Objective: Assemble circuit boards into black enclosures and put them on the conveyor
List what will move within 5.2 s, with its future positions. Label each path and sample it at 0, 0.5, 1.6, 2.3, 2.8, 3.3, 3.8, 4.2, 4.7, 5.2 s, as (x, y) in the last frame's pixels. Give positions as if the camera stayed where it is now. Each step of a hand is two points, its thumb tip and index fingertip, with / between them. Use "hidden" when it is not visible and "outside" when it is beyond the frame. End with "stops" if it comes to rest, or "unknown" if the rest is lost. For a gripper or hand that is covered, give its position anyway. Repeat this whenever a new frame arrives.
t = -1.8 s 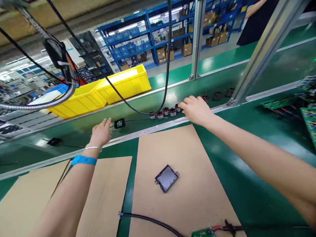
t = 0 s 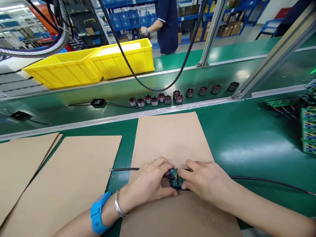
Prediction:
black plastic enclosure: (175, 179) (178, 181) (176, 180) (187, 176) (187, 174) (184, 173) (183, 173) (183, 174) (184, 172) (186, 172)
green circuit board with cables: (176, 179) (177, 181) (176, 179) (187, 175) (187, 173) (184, 172) (183, 170) (182, 172) (182, 170) (186, 170)
left hand: (176, 195)/(176, 169) (168, 184)/(171, 178) (162, 183)/(167, 189) (182, 195)/(196, 186) (181, 193)/(196, 185) (180, 194)/(194, 186) (178, 192)/(193, 185) (177, 196)/(193, 186) (180, 192)/(191, 184) (180, 192)/(195, 176)
right hand: (188, 180)/(184, 178) (186, 177)/(182, 180) (171, 177)/(172, 169) (196, 187)/(187, 177) (205, 178)/(201, 172) (200, 176)/(202, 185) (198, 179)/(199, 185) (199, 178)/(199, 184) (203, 174)/(196, 179) (200, 171)/(195, 176)

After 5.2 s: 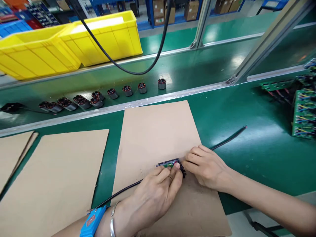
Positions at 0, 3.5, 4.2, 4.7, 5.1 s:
black plastic enclosure: (172, 167) (98, 89) stops
green circuit board with cables: (171, 166) (97, 88) stops
black plastic enclosure: hidden hidden (153, 175) (154, 147) (152, 137)
black plastic enclosure: hidden outside (165, 152) (166, 151) (159, 151)
black plastic enclosure: hidden hidden (182, 150) (175, 188) (167, 182)

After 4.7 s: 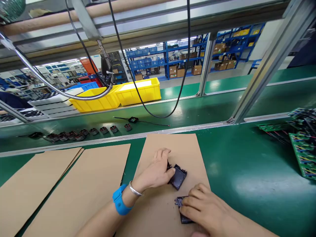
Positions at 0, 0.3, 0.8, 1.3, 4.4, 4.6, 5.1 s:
black plastic enclosure: (168, 167) (167, 160) (168, 160) hidden (169, 162) stops
black plastic enclosure: (178, 177) (171, 176) (176, 177) stops
black plastic enclosure: (186, 210) (179, 195) stops
green circuit board with cables: hidden hidden hidden outside (208, 222) (213, 229) (212, 215)
green circuit boards with cables: hidden hidden hidden hidden hidden (197, 230) (206, 232)
left hand: (170, 167)/(171, 152) (166, 163)/(168, 153) (164, 161)/(166, 153) (209, 144)/(206, 140) (187, 213)/(196, 208) (183, 222)/(192, 203) (188, 221)/(191, 211)
right hand: (190, 223)/(181, 211) (180, 194)/(174, 188) (209, 166)/(206, 158) outside (209, 212)/(209, 209) (212, 212)/(204, 209) (212, 215)/(203, 202)

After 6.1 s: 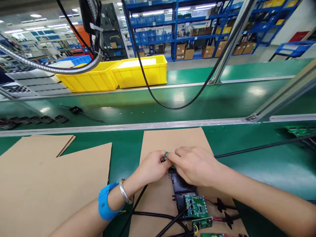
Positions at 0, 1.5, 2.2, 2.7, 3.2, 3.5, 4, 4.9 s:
black plastic enclosure: hidden (171, 165) (175, 165) (179, 162) (177, 161) (176, 160) (174, 159) (182, 157)
green circuit board with cables: (168, 157) (174, 158) (178, 164) (180, 155) (175, 153) (173, 152) (171, 153) (186, 154)
left hand: (171, 160)/(168, 168) (158, 169)/(161, 172) (162, 165)/(161, 168) (169, 172)/(179, 172) (168, 177)/(173, 175) (169, 177)/(175, 174) (167, 176)/(177, 172) (173, 179)/(185, 166)
right hand: (177, 163)/(171, 162) (176, 161)/(176, 164) (167, 165)/(170, 156) (183, 175)/(179, 161) (195, 159)/(192, 162) (192, 161)/(198, 168) (194, 161)/(192, 168) (189, 163)/(187, 166)

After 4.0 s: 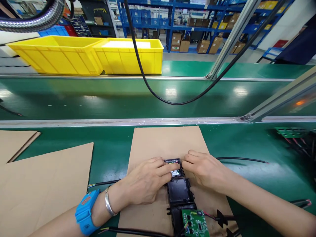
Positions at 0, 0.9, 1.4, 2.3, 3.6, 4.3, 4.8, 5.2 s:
black plastic enclosure: (174, 169) (188, 169) (186, 137) (146, 105) stops
black plastic enclosure: (179, 191) (179, 191) (179, 191) (181, 191) (174, 191) (174, 192) (174, 191) (171, 190)
green circuit board with cables: (174, 169) (190, 168) (186, 137) (146, 105) stops
green circuit board with cables: (195, 223) (195, 223) (195, 223) (195, 223) (176, 191) (175, 193) stops
left hand: (162, 184)/(173, 179) (169, 187)/(182, 172) (162, 143)/(168, 133) (202, 215)/(196, 184) (173, 206)/(178, 182) (172, 207)/(178, 184) (169, 202)/(161, 218) (158, 196)/(166, 191)
right hand: (192, 165)/(190, 173) (187, 168)/(184, 170) (192, 129)/(185, 129) (206, 208)/(209, 207) (185, 190)/(189, 195) (182, 190)/(180, 192) (183, 187)/(182, 195) (179, 189)/(179, 193)

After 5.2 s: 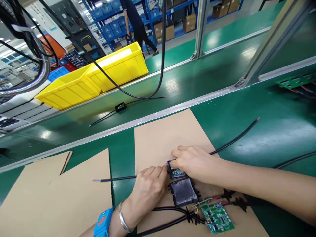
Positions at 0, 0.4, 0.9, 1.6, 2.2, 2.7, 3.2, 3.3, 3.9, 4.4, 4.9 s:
black plastic enclosure: (176, 170) (176, 171) (176, 170) (177, 170) (177, 168) (180, 166) (181, 168) (181, 167) (181, 167) (182, 166) (177, 165)
green circuit board with cables: (176, 170) (176, 171) (176, 170) (177, 171) (175, 170) (181, 166) (179, 167) (180, 166) (180, 166) (180, 164) (175, 163)
left hand: (160, 174)/(167, 170) (159, 181)/(168, 166) (163, 180)/(167, 171) (162, 178)/(166, 178) (161, 172)/(164, 175) (180, 189)/(186, 173) (175, 182)/(182, 173) (175, 182)/(182, 173) (175, 181)/(181, 172) (176, 184)/(181, 178) (174, 187)/(185, 164)
right hand: (178, 166)/(178, 169) (176, 163)/(176, 168) (177, 164)/(178, 170) (178, 163)/(178, 170) (170, 174)/(167, 163) (183, 180)/(175, 162) (188, 177)/(180, 155) (194, 161)/(193, 160) (188, 161)/(196, 167) (193, 164)/(196, 168) (194, 161)/(190, 164)

